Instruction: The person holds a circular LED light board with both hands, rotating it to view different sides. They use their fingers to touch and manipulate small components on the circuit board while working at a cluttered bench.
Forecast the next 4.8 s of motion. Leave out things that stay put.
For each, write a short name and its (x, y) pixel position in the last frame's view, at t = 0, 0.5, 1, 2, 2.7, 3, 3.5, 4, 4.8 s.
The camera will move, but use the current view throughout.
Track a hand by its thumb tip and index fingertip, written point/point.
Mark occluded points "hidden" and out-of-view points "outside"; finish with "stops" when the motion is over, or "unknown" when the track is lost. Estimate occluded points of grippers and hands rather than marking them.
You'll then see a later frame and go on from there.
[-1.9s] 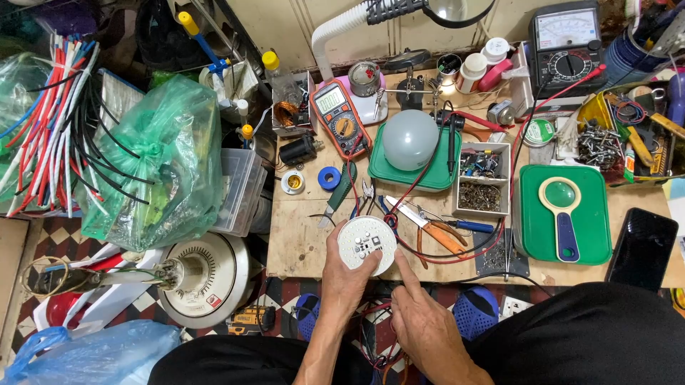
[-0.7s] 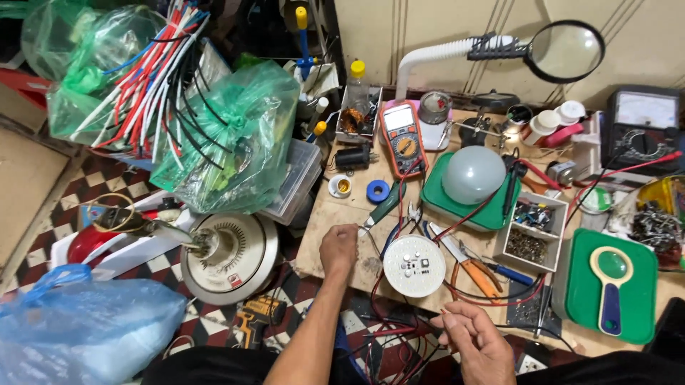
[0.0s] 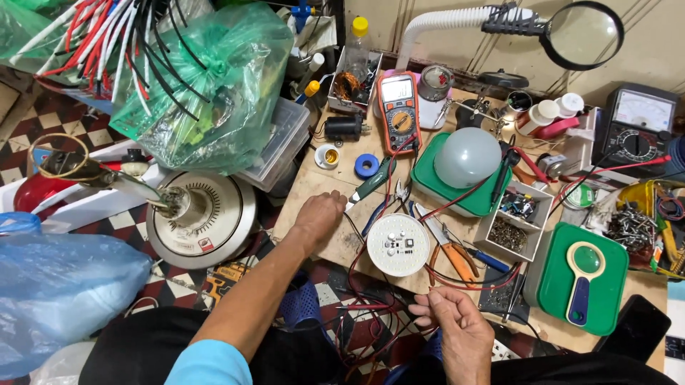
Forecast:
red test lead with probe: (431, 284) (437, 282) (432, 290) (427, 269) (423, 268) (419, 267) stops
black test lead with probe: (349, 218) (334, 227) (370, 262) (389, 271) stops
left hand: (325, 215)/(339, 209) (317, 226)/(320, 222) (360, 288)/(368, 275) (401, 272)/(401, 266) stops
right hand: (433, 293)/(429, 293) (441, 292)/(434, 286) (436, 294)/(430, 293) (422, 273)/(419, 273) (419, 270)/(418, 272) stops

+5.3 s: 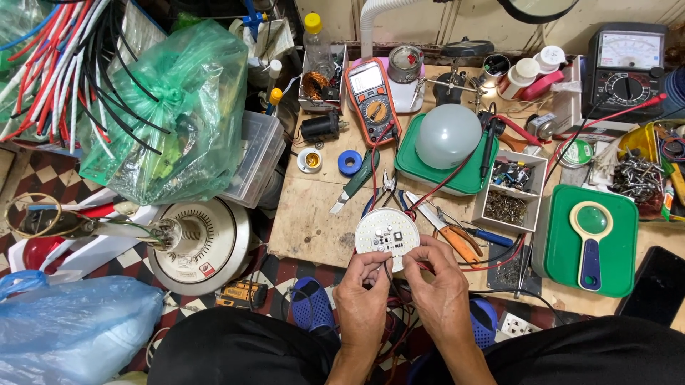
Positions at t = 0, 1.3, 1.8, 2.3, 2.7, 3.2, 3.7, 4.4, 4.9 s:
red test lead with probe: (408, 258) (418, 298) (446, 266) (437, 255) (424, 253) stops
black test lead with probe: (382, 267) (399, 317) hidden hidden hidden hidden hidden hidden hidden
left hand: (391, 263)/(389, 258) (416, 298)/(420, 290) (391, 249)/(354, 216) (392, 249)/(359, 215) (390, 251)/(362, 216) (389, 251)/(363, 217) (389, 252)/(362, 217) (370, 259)/(361, 217) (367, 256)/(356, 217)
right hand: (406, 261)/(404, 264) (425, 292)/(422, 301) (458, 273)/(448, 261) (415, 248)/(419, 236) (409, 253)/(414, 241) stops

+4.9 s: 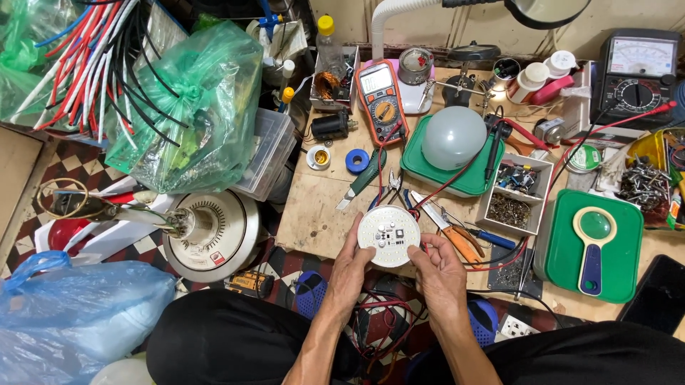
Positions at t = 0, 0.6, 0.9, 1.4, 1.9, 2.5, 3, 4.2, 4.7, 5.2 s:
round white LED bulb body with circuit board: (389, 236) (389, 236) (390, 237) (391, 237) (391, 238) (389, 237) (390, 236) (416, 245) (384, 238) (373, 228)
left hand: (370, 249)/(362, 212) (377, 250)/(360, 213) (377, 250)/(363, 215) (377, 251)/(365, 217) (374, 251)/(364, 217) (377, 245)/(363, 217) (377, 250)/(362, 216) (415, 278)/(398, 225) (370, 248)/(355, 213) (348, 236)/(362, 215)
right hand: (411, 247)/(417, 238) (410, 248)/(416, 238) (412, 247)/(417, 238) (414, 248)/(418, 239) (414, 248)/(418, 240) (411, 247)/(416, 239) (412, 247)/(416, 239) (434, 257)/(435, 251) (437, 260)/(426, 246) (434, 269)/(433, 247)

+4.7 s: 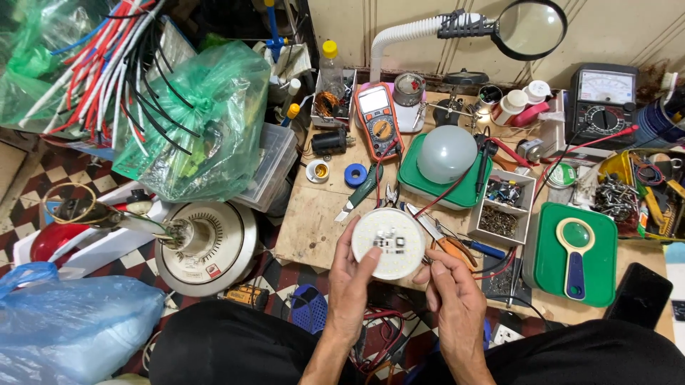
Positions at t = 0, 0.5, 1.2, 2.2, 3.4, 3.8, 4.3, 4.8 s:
round white LED bulb body with circuit board: (387, 244) (377, 234) (383, 250) (399, 241) (393, 253) stops
left hand: (377, 252)/(359, 221) (356, 240)/(365, 223) (358, 248)/(372, 231) (380, 251)/(368, 218) (375, 264)/(364, 235) (375, 267)/(364, 234) stops
right hand: (438, 264)/(426, 252) (436, 272)/(433, 253) (611, 270)/(602, 273) (422, 246)/(454, 212) (390, 263)/(416, 225) (393, 262)/(414, 225) (399, 263)/(418, 225) (395, 258)/(413, 226)

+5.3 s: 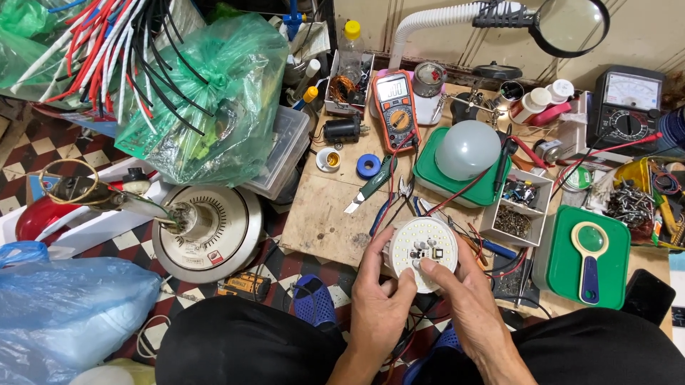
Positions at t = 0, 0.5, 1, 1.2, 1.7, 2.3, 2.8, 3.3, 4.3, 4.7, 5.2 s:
left hand: (407, 270)/(394, 229) (416, 268)/(397, 224) (418, 266)/(399, 222) (416, 268)/(397, 223) (409, 263)/(389, 224) (400, 257)/(389, 229) (405, 266)/(387, 229) stops
right hand: (425, 262)/(434, 227) (427, 265)/(455, 218) (431, 261)/(453, 219) (430, 260)/(448, 220) (433, 254)/(447, 222) (454, 251)/(456, 217) (458, 254)/(446, 228) stops

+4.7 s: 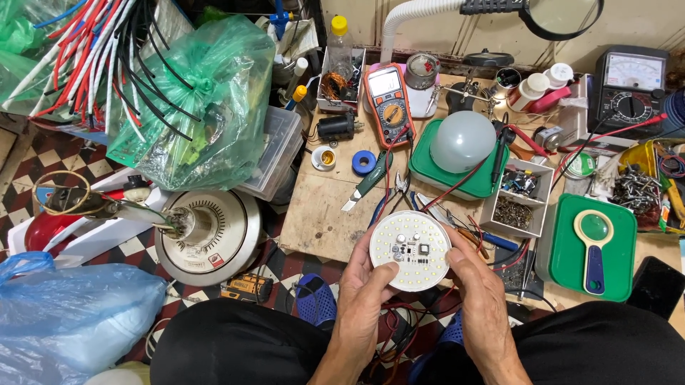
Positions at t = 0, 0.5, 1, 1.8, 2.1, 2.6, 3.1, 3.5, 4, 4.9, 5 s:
right hand: (453, 252)/(440, 225) (452, 253)/(441, 228) (411, 273)/(416, 260) (406, 268)/(408, 260) (407, 267)/(407, 262) (408, 264)/(408, 260) (415, 260)/(412, 244) (404, 260)/(428, 214) (409, 261)/(430, 217) (449, 250)/(443, 215) (450, 249)/(443, 214)

